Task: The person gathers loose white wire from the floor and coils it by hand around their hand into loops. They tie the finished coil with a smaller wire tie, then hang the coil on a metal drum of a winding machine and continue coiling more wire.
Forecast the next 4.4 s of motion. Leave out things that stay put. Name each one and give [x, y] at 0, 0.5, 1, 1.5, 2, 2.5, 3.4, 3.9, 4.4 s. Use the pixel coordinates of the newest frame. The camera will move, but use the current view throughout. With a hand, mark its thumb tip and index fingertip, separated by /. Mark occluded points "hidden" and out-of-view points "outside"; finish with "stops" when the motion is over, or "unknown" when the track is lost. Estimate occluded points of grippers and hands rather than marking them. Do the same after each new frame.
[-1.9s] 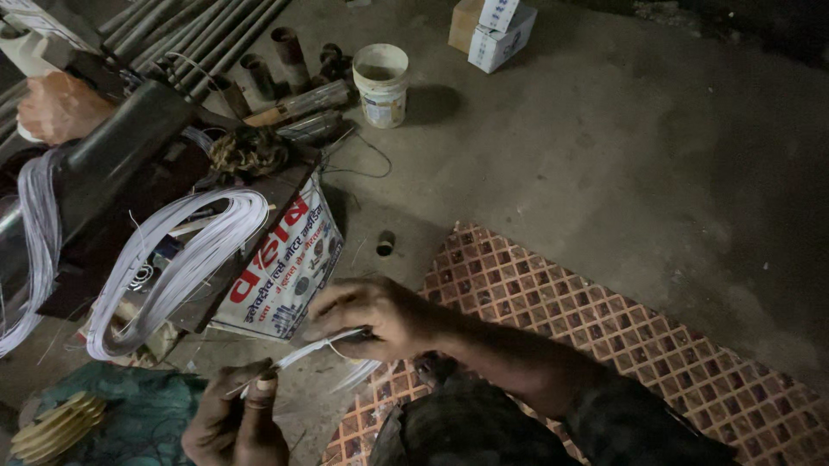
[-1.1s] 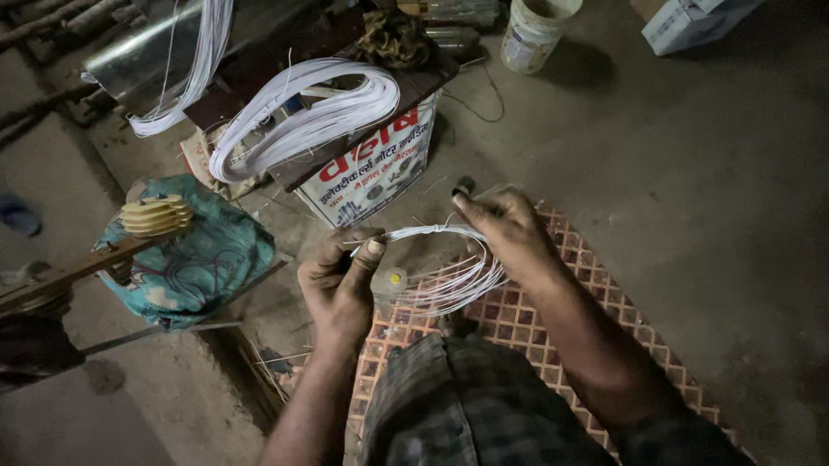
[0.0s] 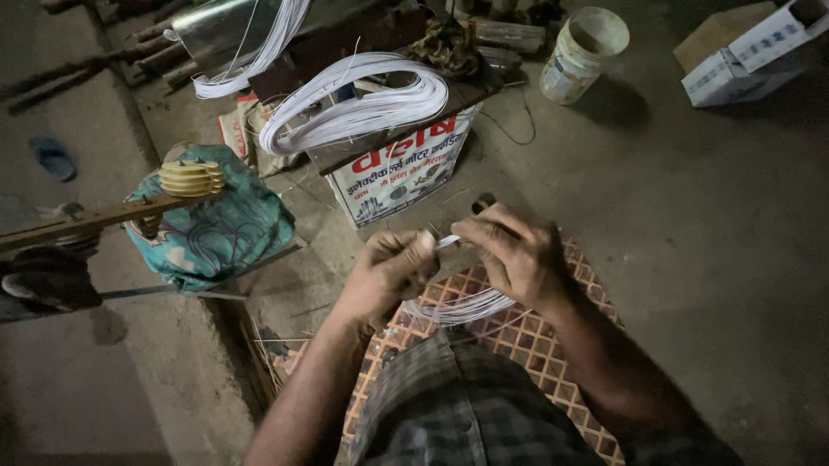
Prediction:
small round white wire coil: [456, 285] [469, 278] [460, 282] [473, 231] [408, 195] [417, 208] [431, 192] [442, 226] [456, 246]
left hand: [428, 239]/[444, 259] [446, 256]/[449, 235] [407, 235]/[431, 241] [423, 239]/[429, 239] [325, 229]/[338, 214] [340, 256]/[350, 235] [328, 226]/[325, 192] [426, 188]/[430, 210] [444, 241]/[446, 247]
right hand: [480, 242]/[463, 224] [483, 239]/[469, 222] [478, 241]/[468, 230] [503, 176]/[499, 160] [550, 200]/[557, 170] [482, 225]/[514, 156] [471, 165]/[459, 146] [478, 187]/[468, 169] [483, 231]/[469, 218]

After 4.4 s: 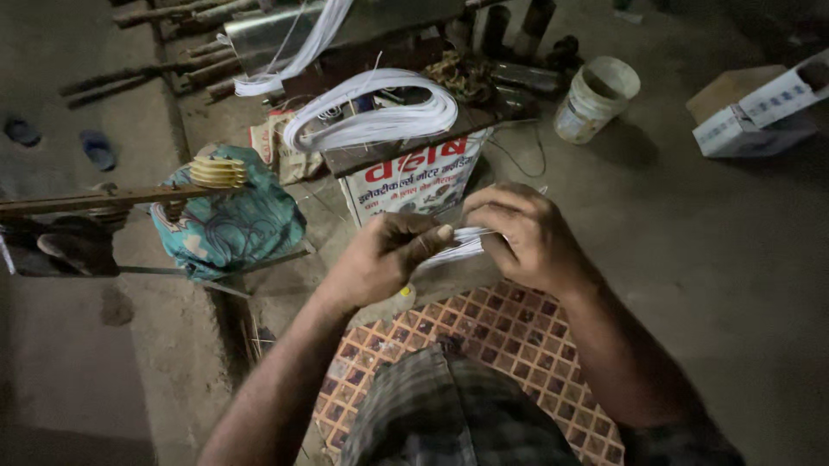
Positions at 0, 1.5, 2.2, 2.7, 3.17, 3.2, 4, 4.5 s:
small round white wire coil: [456, 246] [378, 277] [402, 296] [417, 300] [428, 304] [429, 303] [418, 234] [405, 231]
left hand: [443, 237]/[446, 247] [350, 258]/[359, 254] [363, 278]/[363, 279] [393, 287]/[393, 282] [403, 291]/[403, 287] [403, 292]/[403, 286] [330, 225]/[351, 232] [310, 241]/[332, 244]
right hand: [485, 234]/[471, 219] [385, 268]/[373, 240] [414, 259]/[405, 273] [436, 265]/[429, 282] [436, 287]/[439, 270] [436, 284]/[439, 269] [516, 223]/[547, 177] [518, 207]/[502, 198]

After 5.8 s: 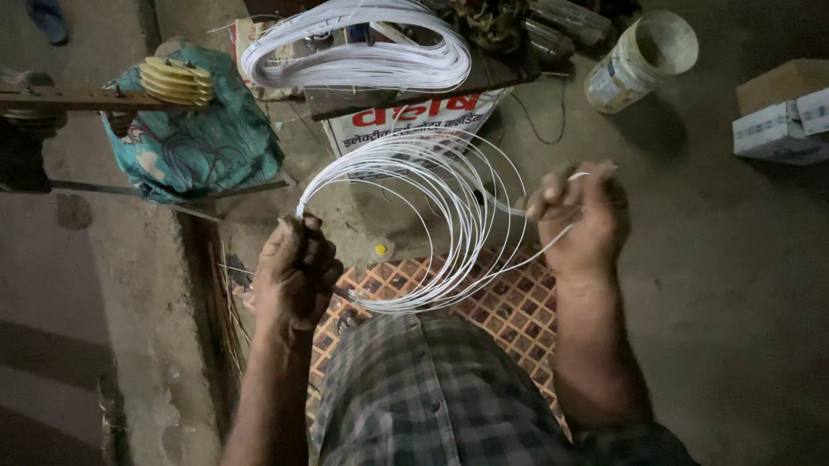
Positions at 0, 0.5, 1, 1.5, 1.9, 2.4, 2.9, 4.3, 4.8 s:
small round white wire coil: [408, 223] [408, 223] [397, 227] [388, 246] [380, 252] [378, 271] [394, 294] [358, 263] [375, 257]
left hand: [286, 222]/[312, 228] [294, 236]/[320, 238] [275, 253]/[310, 256] [271, 288]/[307, 288] [274, 286]/[299, 289] [332, 271]/[326, 231] [367, 270]/[369, 259] [248, 263]/[278, 235] [296, 289]/[312, 285]
right hand: [609, 166]/[581, 190] [536, 186]/[545, 172] [460, 290]/[520, 155] [402, 262]/[436, 191] [413, 243]/[422, 233] [390, 263]/[388, 228] [403, 264]/[378, 195] [366, 244]/[372, 231] [387, 268]/[397, 263]

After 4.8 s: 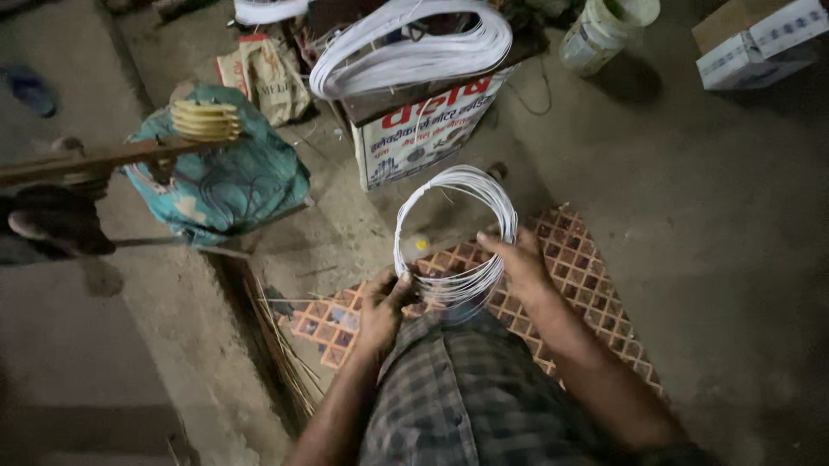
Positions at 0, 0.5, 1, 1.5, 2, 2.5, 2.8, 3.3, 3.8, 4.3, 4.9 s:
small round white wire coil: [456, 236] [462, 205] [532, 84] outside outside outside stops
left hand: [409, 275]/[418, 270] [414, 240]/[418, 236] [415, 217]/[392, 209] [392, 262]/[377, 269] [380, 252]/[373, 258] [389, 322]/[381, 326] [362, 331]/[357, 332] [286, 336]/[282, 339] [314, 353]/[312, 357] [287, 287]/[290, 291] [241, 117]/[258, 121]
right hand: [483, 238]/[489, 232] [492, 185]/[498, 163] [560, 80]/[549, 70] outside outside outside [525, 192]/[538, 200] [496, 281]/[499, 278] [451, 247]/[456, 246] [364, 149]/[363, 138] outside

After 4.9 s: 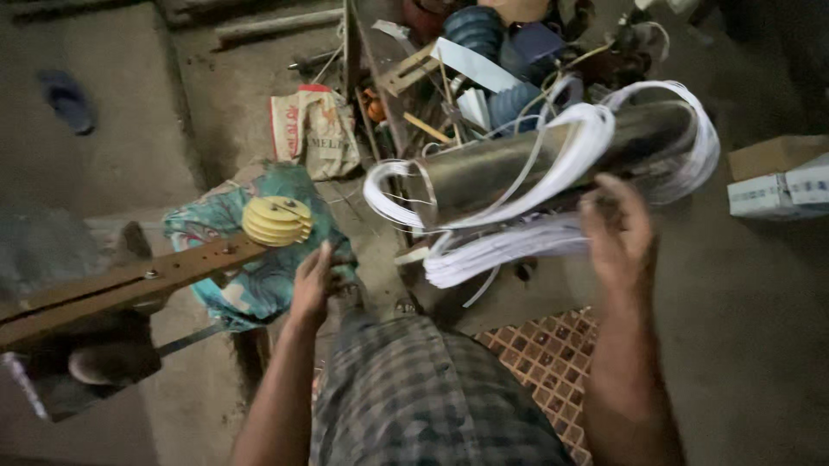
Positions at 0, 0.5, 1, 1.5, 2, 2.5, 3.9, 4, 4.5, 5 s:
long thin white wire coil: [525, 175] [525, 175] [525, 175] [520, 157] [503, 134] [505, 179] hidden hidden hidden hidden
left hand: [323, 252]/[335, 250] [362, 147]/[382, 178] [397, 166]/[397, 172] [406, 173]/[403, 191] [381, 154]/[386, 154] [389, 167]/[385, 175] [413, 386]/[409, 385] [411, 379]/[407, 376] [486, 310]/[479, 307] [480, 309]/[480, 303]

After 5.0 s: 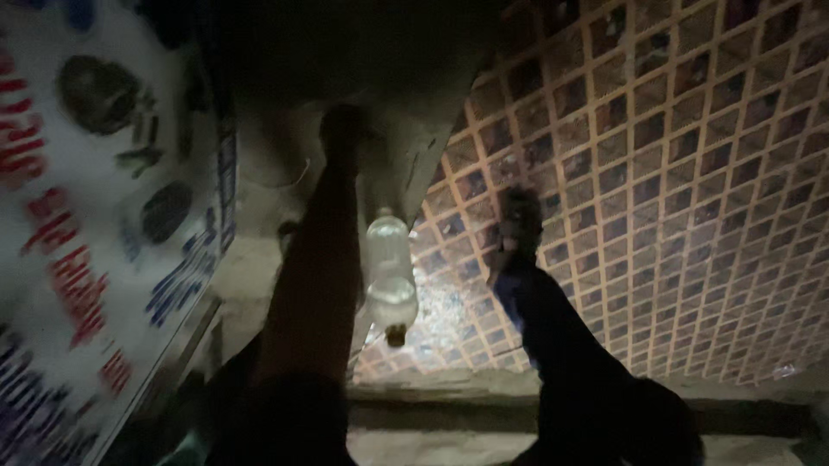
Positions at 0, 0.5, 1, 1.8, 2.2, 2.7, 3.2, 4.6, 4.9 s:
left hand: [376, 112]/[367, 98] [408, 342]/[408, 330] outside unknown
right hand: [598, 396]/[610, 377] [535, 452]/[535, 412] unknown

